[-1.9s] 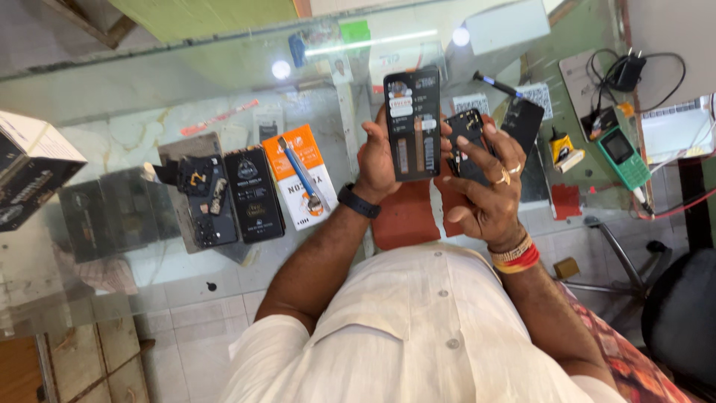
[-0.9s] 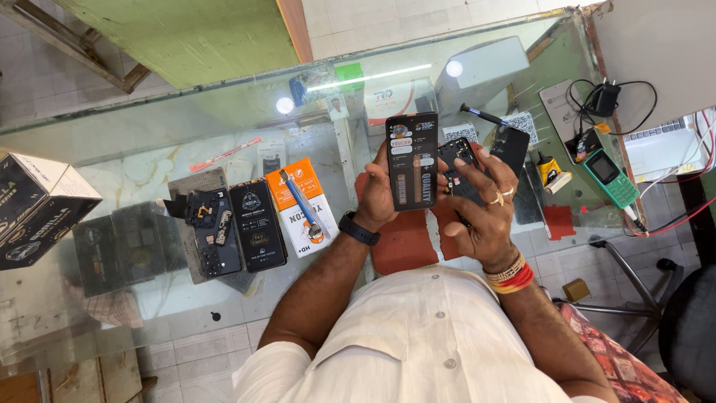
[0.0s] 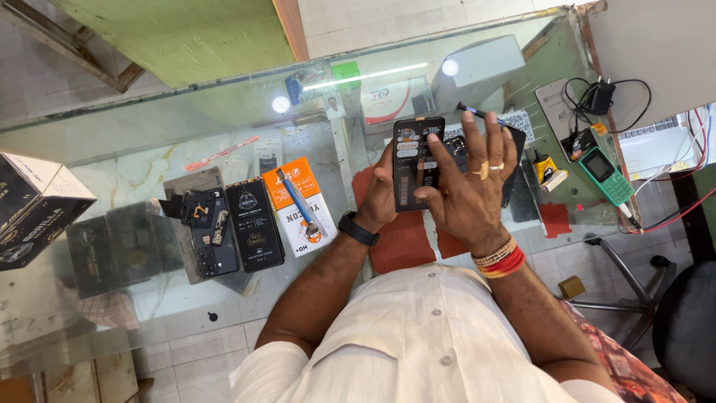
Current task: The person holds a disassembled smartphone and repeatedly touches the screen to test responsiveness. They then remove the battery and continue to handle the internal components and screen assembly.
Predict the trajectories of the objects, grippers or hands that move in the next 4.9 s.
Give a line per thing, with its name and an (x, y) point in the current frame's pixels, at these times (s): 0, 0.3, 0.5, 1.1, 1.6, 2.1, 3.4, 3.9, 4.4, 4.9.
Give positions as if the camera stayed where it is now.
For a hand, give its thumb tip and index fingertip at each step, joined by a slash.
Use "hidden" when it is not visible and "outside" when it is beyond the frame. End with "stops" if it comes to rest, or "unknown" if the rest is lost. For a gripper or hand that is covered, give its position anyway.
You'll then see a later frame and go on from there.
disassembled smartphone body: (416, 163) (417, 163) (415, 164) (401, 151) (403, 152) (402, 151) (407, 154) stops
phone screen assembly with teal backing: (416, 163) (417, 163) (415, 164) (401, 151) (403, 152) (402, 151) (407, 154) stops
left hand: (376, 173)/(414, 129) (375, 174)/(421, 126) (374, 172)/(420, 126) (356, 152)/(405, 124) (357, 153)/(405, 125) (356, 152)/(406, 123) (357, 157)/(408, 115) (362, 159)/(412, 118) (359, 156)/(405, 114) (362, 153)/(416, 125)
right hand: (416, 188)/(431, 136) (422, 185)/(440, 135) (421, 183)/(439, 134) (422, 226)/(429, 181) (410, 229)/(418, 187) (423, 222)/(435, 174) (412, 235)/(418, 191) (426, 219)/(435, 169) (412, 246)/(424, 206) (405, 253)/(410, 211)

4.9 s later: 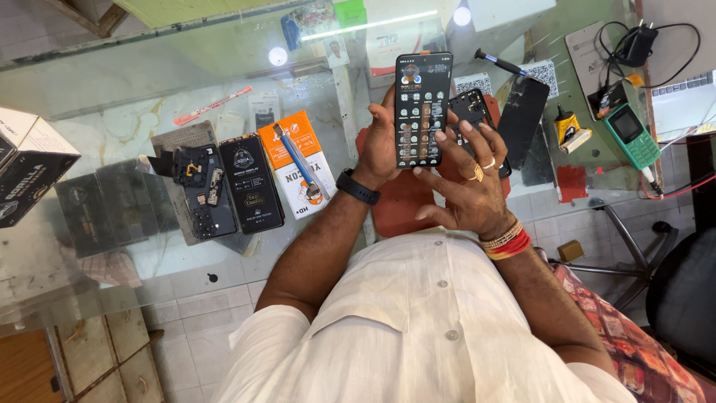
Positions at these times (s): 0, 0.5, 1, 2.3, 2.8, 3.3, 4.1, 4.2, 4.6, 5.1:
disassembled smartphone body: (422, 110) (422, 110) (419, 109) (416, 111) (412, 106) (445, 131) (403, 153) (404, 162) (407, 179) (407, 183)
phone screen assembly with teal backing: (422, 110) (422, 110) (419, 109) (416, 111) (412, 106) (445, 131) hidden hidden hidden hidden
white and yellow phone battery: hidden hidden hidden hidden hidden hidden (407, 173) (406, 180) (405, 195) (407, 197)
left hand: (368, 106)/(429, 75) (371, 108)/(427, 71) (366, 103)/(419, 62) (354, 105)/(432, 80) (353, 97)/(424, 79) (395, 121)/(462, 103) (358, 119)/(437, 108) (365, 120)/(436, 125) (408, 156)/(436, 155) (406, 147)/(434, 148)
right hand: (412, 216)/(419, 172) (442, 170)/(470, 111) (422, 198)/(433, 148) (451, 181)/(461, 143) (436, 175)/(437, 155) (449, 192)/(445, 176) (416, 215)/(427, 194) (434, 202)/(437, 189) (432, 175)/(427, 164) (438, 172)/(441, 166)

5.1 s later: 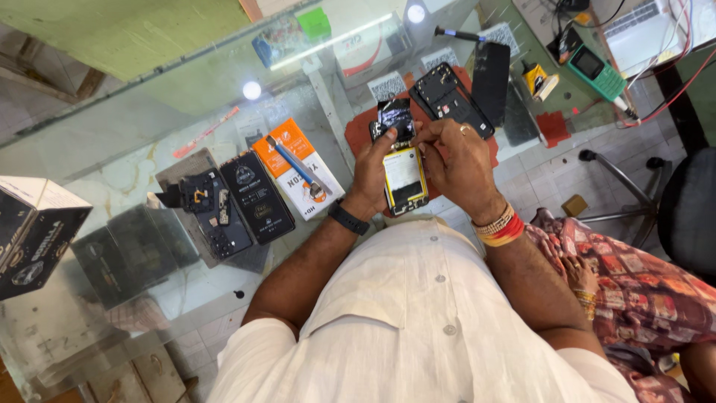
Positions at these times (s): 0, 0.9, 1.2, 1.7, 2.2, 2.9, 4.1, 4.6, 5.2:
disassembled smartphone body: (401, 162) (403, 164) (397, 154) (390, 147) (400, 152) (405, 170) (369, 143) (367, 142) (367, 131)
white and yellow phone battery: (404, 176) (407, 175) (401, 164) (392, 161) (404, 168) (411, 182) (403, 39) stops
left hand: (392, 129)/(418, 125) (392, 126)/(416, 133) (373, 116)/(412, 112) (369, 112)/(400, 111) (375, 120)/(409, 115) (376, 136)/(409, 137) (315, 120)/(373, 94) (315, 122)/(369, 94) (314, 111)/(366, 79)
right hand: (426, 143)/(428, 135) (431, 140)/(426, 138) (428, 145)/(429, 141) (416, 142)/(418, 133) (423, 137)/(424, 133) (414, 145)/(414, 146) (413, 37)/(416, 36) (408, 41)/(408, 46) (414, 145)/(405, 144)

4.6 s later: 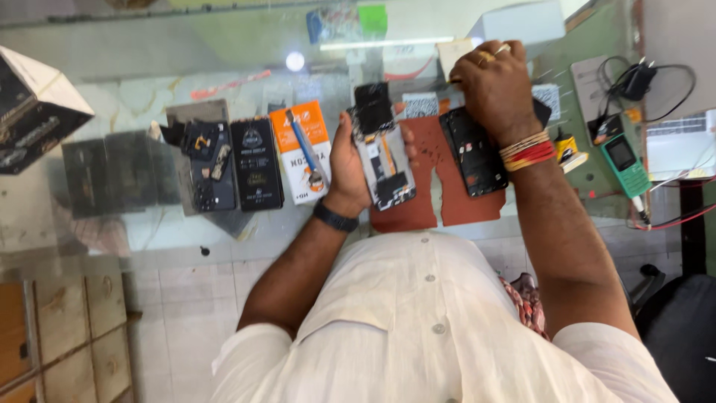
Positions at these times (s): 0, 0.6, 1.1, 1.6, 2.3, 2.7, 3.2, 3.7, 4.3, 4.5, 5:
disassembled smartphone body: (381, 151) (384, 140) (392, 144) (398, 142) (397, 141) (410, 136) (411, 145) (414, 150) (417, 158) stops
left hand: (338, 113)/(400, 105) (340, 102)/(402, 90) (354, 102)/(409, 97) (364, 100)/(415, 99) (358, 97)/(415, 95) (378, 88)/(436, 90) (386, 108)/(430, 107) (391, 109)/(430, 107) (401, 117)/(435, 120) (400, 114)/(440, 118) (402, 114)/(446, 118)
right hand: (456, 69)/(455, 73) (424, 170)/(416, 166) (417, 191)/(415, 182) (425, 193)/(416, 181) (427, 172)/(427, 165) (428, 177)/(432, 166) (424, 133)/(428, 130) (430, 139)/(424, 137) (436, 139)/(431, 136) (420, 149)/(421, 136) (421, 148)/(420, 142)

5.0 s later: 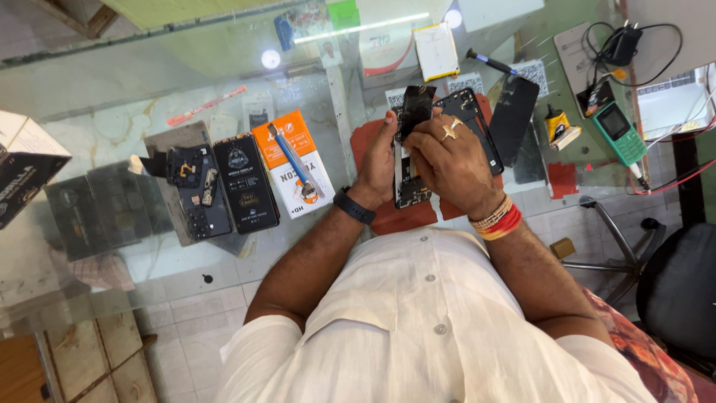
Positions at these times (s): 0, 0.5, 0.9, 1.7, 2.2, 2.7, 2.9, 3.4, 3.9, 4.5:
disassembled smartphone body: (408, 157) (403, 148) (394, 141) (389, 131) (413, 140) (421, 152) (414, 151) (432, 145) (419, 159) (408, 136)
phone screen assembly with teal backing: hidden hidden (375, 151) (368, 142) (377, 140) (384, 159) (384, 164) (369, 153) (348, 156) (385, 198)
small red pull-tab sticker: hidden hidden hidden hidden (355, 113) (360, 124) (358, 128) (342, 122) (329, 120) (398, 151)
left hand: (388, 113)/(433, 111) (371, 106)/(425, 101) (353, 107)/(405, 85) (329, 125)/(385, 87) (338, 114)/(380, 93) (371, 124)/(386, 107) (386, 137)/(387, 115) (350, 119)/(376, 104) (295, 115)/(371, 103) (373, 131)/(433, 151)
right hand: (411, 147)/(410, 142) (428, 159)/(430, 158) (435, 189)/(436, 185) (400, 184)/(430, 124) (413, 191)/(460, 135) (414, 203)/(469, 156) (406, 207)/(461, 160) (419, 202)/(470, 165) (411, 201)/(445, 164) (426, 184)/(433, 179)

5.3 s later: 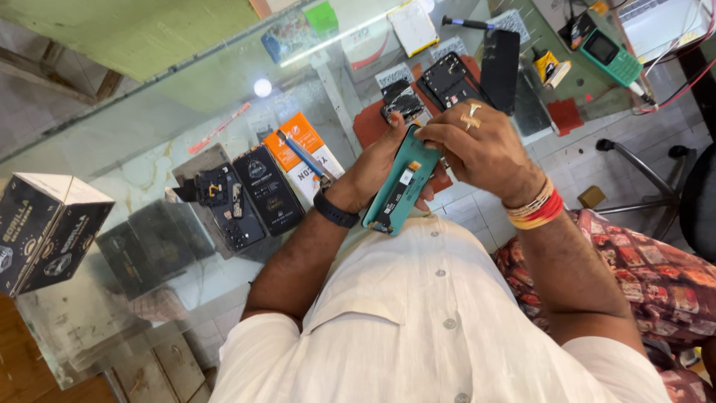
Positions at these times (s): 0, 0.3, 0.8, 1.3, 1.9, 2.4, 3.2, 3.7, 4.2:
phone screen assembly with teal backing: (403, 179) (407, 176) (395, 162) (391, 139) (438, 123) (447, 78) (440, 80) (437, 83) (442, 86)
left hand: (391, 115)/(443, 153) (395, 107)/(449, 150) (395, 109)/(432, 113) (384, 105)/(411, 74) (450, 111)/(470, 57) (464, 123)/(469, 112) (449, 105)/(452, 81) (450, 106)/(453, 93) (453, 111)/(456, 102)
right hand: (435, 148)/(427, 136) (445, 148)/(431, 133) (493, 127)/(493, 129) (532, 147)/(539, 144) (457, 148)/(457, 135) (476, 99)/(480, 94) (462, 111)/(474, 108) stops

